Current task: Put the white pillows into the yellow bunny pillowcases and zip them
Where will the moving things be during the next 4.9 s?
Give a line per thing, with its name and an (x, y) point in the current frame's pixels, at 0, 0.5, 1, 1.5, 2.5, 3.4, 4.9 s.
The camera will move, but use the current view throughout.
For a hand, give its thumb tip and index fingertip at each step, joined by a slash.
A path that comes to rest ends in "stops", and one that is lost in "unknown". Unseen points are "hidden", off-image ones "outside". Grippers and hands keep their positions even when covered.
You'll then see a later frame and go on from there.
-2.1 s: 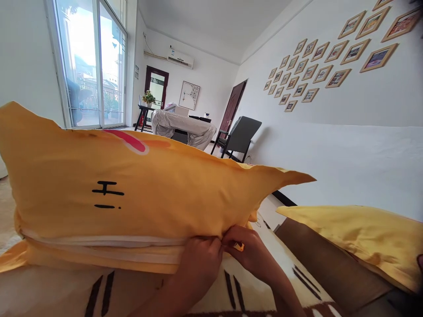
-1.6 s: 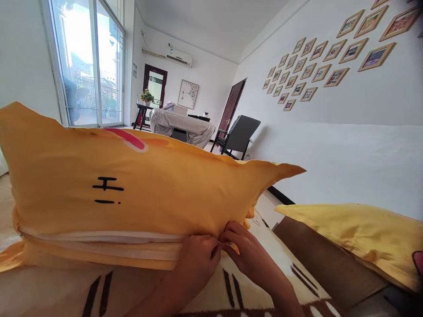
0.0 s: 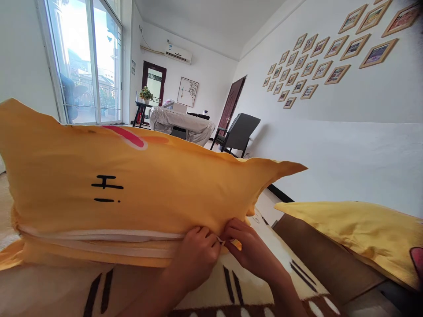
pillow in yellow bunny pillowcase: (138, 197) (137, 197) (136, 197) (136, 198) (138, 197) (133, 201) (127, 203)
left hand: (211, 244)/(214, 251) (213, 244)/(218, 248) (218, 242)/(218, 248) (215, 246)/(214, 253) (205, 247)/(201, 260) (182, 241)/(177, 255) (169, 249)/(169, 262)
right hand: (228, 239)/(225, 246) (229, 239)/(225, 245) (229, 239)/(225, 246) (222, 243)/(224, 246) (217, 245)/(212, 247) (212, 247)/(209, 254) (190, 255)/(189, 263)

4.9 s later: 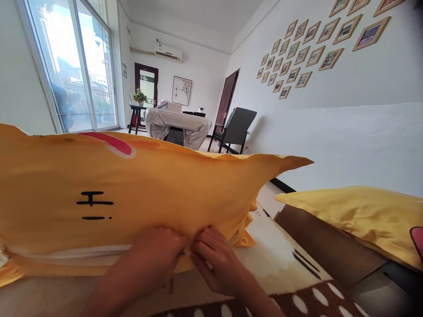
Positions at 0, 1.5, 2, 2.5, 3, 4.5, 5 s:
pillow in yellow bunny pillowcase: (129, 208) (145, 214) (150, 212) (147, 206) (146, 203) stops
left hand: (174, 249)/(175, 261) (130, 268)/(128, 280) (123, 274)/(137, 265) (104, 263)/(107, 273) (105, 253)/(106, 264) (92, 255)/(99, 266) (95, 258)/(106, 263)
right hand: (195, 253)/(195, 261) (183, 256)/(178, 261) (141, 251)/(138, 255) (146, 249)/(143, 258) (120, 244)/(119, 252) (121, 239)/(123, 247) (120, 243)/(116, 247)

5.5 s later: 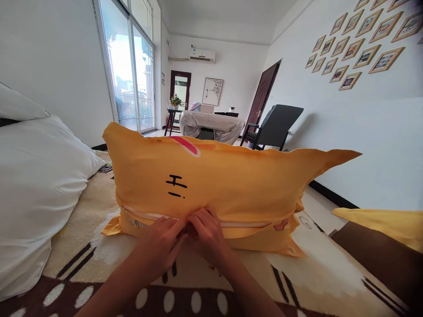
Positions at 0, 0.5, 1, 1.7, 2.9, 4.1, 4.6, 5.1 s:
left hand: (183, 233)/(184, 236) (125, 196)/(117, 203) (121, 191)/(131, 187) (122, 231)/(126, 207) (161, 224)/(161, 228) (185, 248)/(191, 255) (173, 238)/(172, 251) (171, 242)/(169, 254)
right hand: (190, 222)/(188, 228) (185, 227)/(190, 231) (186, 229)/(189, 233) (204, 227)/(205, 231) (207, 237)/(204, 241) (200, 239)/(200, 247) (202, 236)/(201, 245) (182, 237)/(180, 244)

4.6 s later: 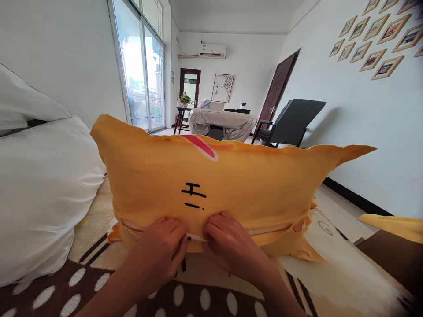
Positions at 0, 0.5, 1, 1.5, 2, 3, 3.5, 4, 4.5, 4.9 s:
left hand: (183, 235)/(182, 248) (181, 238)/(179, 251) (170, 224)/(163, 237) (155, 217)/(147, 228) (143, 211)/(141, 215) (137, 213)/(132, 223) (128, 213)/(125, 220) (130, 211)/(125, 215) (135, 211)/(122, 223) (127, 212)/(123, 221)
right hand: (212, 235)/(211, 244) (192, 234)/(191, 241) (198, 225)/(194, 231) stops

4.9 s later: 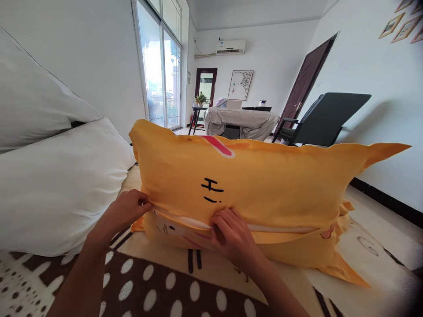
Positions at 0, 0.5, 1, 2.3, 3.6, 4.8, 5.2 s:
pillow in yellow bunny pillowcase: (236, 203) (236, 203) (234, 201) (235, 207) (226, 191) stops
left hand: (149, 205)/(145, 213) (153, 206)/(145, 214) (154, 222)/(164, 215) (165, 217)/(155, 228) (174, 196)/(167, 205) (173, 197)/(165, 208) (174, 194)/(165, 204)
right hand: (218, 225)/(212, 230) (216, 225)/(211, 230) (217, 224)/(212, 230) (215, 230)/(212, 240) (262, 199)/(262, 206) (259, 206)/(261, 214) (276, 196)/(277, 201)

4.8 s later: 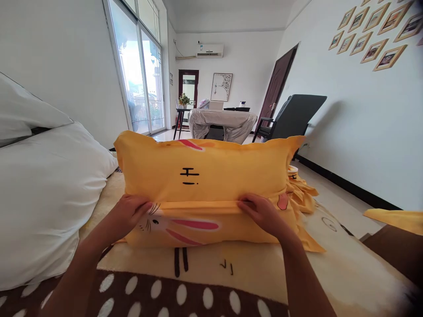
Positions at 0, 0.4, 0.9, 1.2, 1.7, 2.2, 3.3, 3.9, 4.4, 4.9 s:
left hand: (154, 202)/(146, 215) (155, 199)/(147, 210) (160, 206)/(142, 219) (157, 208)/(135, 219) (156, 207)/(134, 216) (156, 204)/(138, 216) (147, 195)/(147, 201) (149, 201)/(137, 212) (153, 214)/(140, 214) (147, 210)/(140, 212)
right hand: (238, 201)/(241, 209) (253, 190)/(255, 195) (280, 192)/(285, 192) (286, 193)/(286, 193) (267, 191)/(274, 186) (246, 209)/(243, 211) (271, 189)/(274, 205) (267, 189)/(268, 204) (262, 209)/(273, 210) (270, 216)/(271, 215)

